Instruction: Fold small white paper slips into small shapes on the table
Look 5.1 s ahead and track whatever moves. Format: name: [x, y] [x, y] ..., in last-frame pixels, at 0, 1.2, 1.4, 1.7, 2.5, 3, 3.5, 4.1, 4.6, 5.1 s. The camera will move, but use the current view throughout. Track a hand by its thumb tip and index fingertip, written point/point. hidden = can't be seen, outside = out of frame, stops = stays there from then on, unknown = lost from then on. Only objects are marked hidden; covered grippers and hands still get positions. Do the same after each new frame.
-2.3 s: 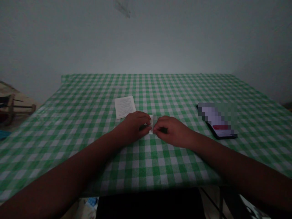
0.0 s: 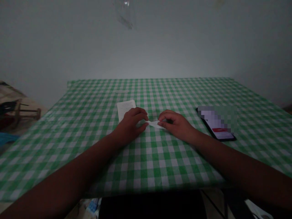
small folded white paper slip: [155, 124] [154, 124] [154, 123] [155, 123] [154, 121] [154, 122] [155, 116] stops
left hand: [146, 124]/[148, 121] [150, 126]/[151, 124] [149, 125]/[150, 125] [150, 125]/[153, 124] [150, 124]/[155, 123] [151, 124]/[154, 120] [145, 120]/[146, 118] [146, 122]/[149, 120] stops
right hand: [159, 123]/[159, 124] [157, 127]/[156, 126] [157, 127]/[156, 126] [158, 125]/[156, 124] [158, 125]/[156, 124] [157, 125]/[156, 125] [164, 120]/[160, 118] [165, 117]/[161, 118] [164, 118]/[163, 117] [161, 120]/[162, 117]

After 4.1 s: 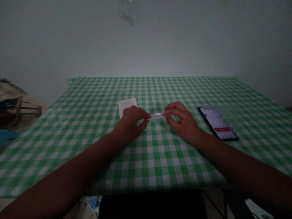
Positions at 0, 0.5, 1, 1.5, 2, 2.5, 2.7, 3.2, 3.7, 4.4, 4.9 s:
small folded white paper slip: [157, 116] [157, 115] [157, 116] [156, 117] [155, 121] [155, 125] [155, 125] [154, 124] [155, 125] [154, 125] [152, 125]
left hand: [147, 121]/[150, 120] [147, 121]/[150, 120] [147, 121]/[151, 119] [147, 120]/[148, 118] [146, 124]/[150, 123] [147, 127]/[150, 125] [146, 127]/[150, 126] [148, 126]/[150, 123] [148, 127]/[151, 128] [140, 138]/[147, 135] [140, 137]/[149, 131]
right hand: [167, 116]/[163, 117] [166, 117]/[164, 116] [162, 119]/[164, 116] [162, 119]/[161, 121] [161, 124]/[160, 123] [160, 128]/[160, 127] [160, 129]/[161, 128] [160, 125]/[160, 127] [161, 127]/[157, 127] [164, 134]/[157, 132] [161, 136]/[153, 129]

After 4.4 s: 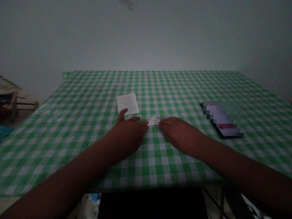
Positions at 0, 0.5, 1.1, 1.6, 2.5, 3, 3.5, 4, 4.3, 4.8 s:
left hand: [139, 135]/[147, 133] [140, 134]/[149, 128] [140, 136]/[145, 135] [151, 130]/[156, 125] [151, 132]/[157, 130] [152, 131]/[156, 131] [153, 130]/[156, 129] [152, 129]/[157, 125] [153, 129]/[157, 127] [153, 125]/[155, 124]
right hand: [165, 132]/[157, 130] [162, 133]/[153, 126] [170, 129]/[167, 128] [161, 125]/[160, 119] [161, 124]/[160, 125] [160, 126]/[159, 127] [161, 127]/[158, 127] [159, 130]/[157, 124] [159, 128]/[158, 126] [158, 127]/[158, 127]

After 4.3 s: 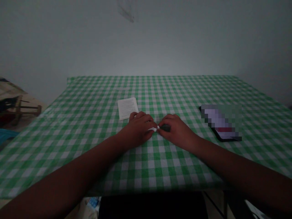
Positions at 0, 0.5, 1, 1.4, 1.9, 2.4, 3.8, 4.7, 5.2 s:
left hand: [153, 132]/[157, 129] [153, 128]/[155, 127] [152, 128]/[153, 130] [150, 130]/[154, 130] [150, 130]/[156, 128] [149, 132]/[156, 130] [147, 134]/[143, 131] [145, 127]/[148, 125] [144, 129]/[150, 129]
right hand: [158, 130]/[158, 129] [158, 130]/[158, 129] [157, 127]/[157, 128] [157, 128]/[156, 131] [163, 132]/[158, 133] [162, 132]/[158, 133] [160, 142]/[154, 133] [157, 140]/[154, 130] [157, 141]/[154, 130]

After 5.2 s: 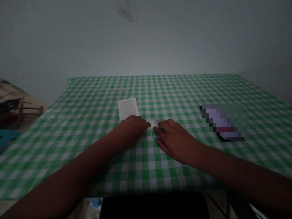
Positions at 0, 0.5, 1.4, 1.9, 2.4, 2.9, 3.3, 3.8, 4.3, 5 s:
left hand: [144, 129]/[151, 129] [146, 125]/[150, 121] [146, 125]/[151, 118] [143, 128]/[150, 122] [145, 126]/[151, 122] [143, 127]/[152, 125] [143, 127]/[153, 126] [143, 127]/[153, 127] [151, 133]/[153, 129] [152, 128]/[155, 124]
right hand: [157, 141]/[154, 130] [160, 139]/[155, 125] [161, 122]/[157, 124] [164, 126]/[157, 125] [161, 123]/[157, 125] [162, 127]/[158, 126] [161, 126]/[160, 128] [161, 127]/[160, 129] [163, 133]/[160, 129] [159, 124]/[160, 125]

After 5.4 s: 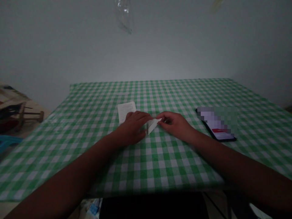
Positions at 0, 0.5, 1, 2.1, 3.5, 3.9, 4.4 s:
small folded white paper slip: [153, 124] [154, 128] [154, 127] [157, 134] [156, 125] [157, 138] [157, 139]
left hand: [145, 131]/[154, 121] [148, 130]/[152, 124] [148, 130]/[151, 125] [146, 131]/[151, 126] [150, 129]/[150, 128] [148, 128]/[148, 127] [148, 136]/[154, 130]
right hand: [159, 124]/[155, 120] [158, 125]/[156, 119] [157, 126]/[157, 120] [160, 134]/[159, 135] [159, 126]/[156, 129] [159, 133]/[152, 120] [162, 135]/[159, 135]

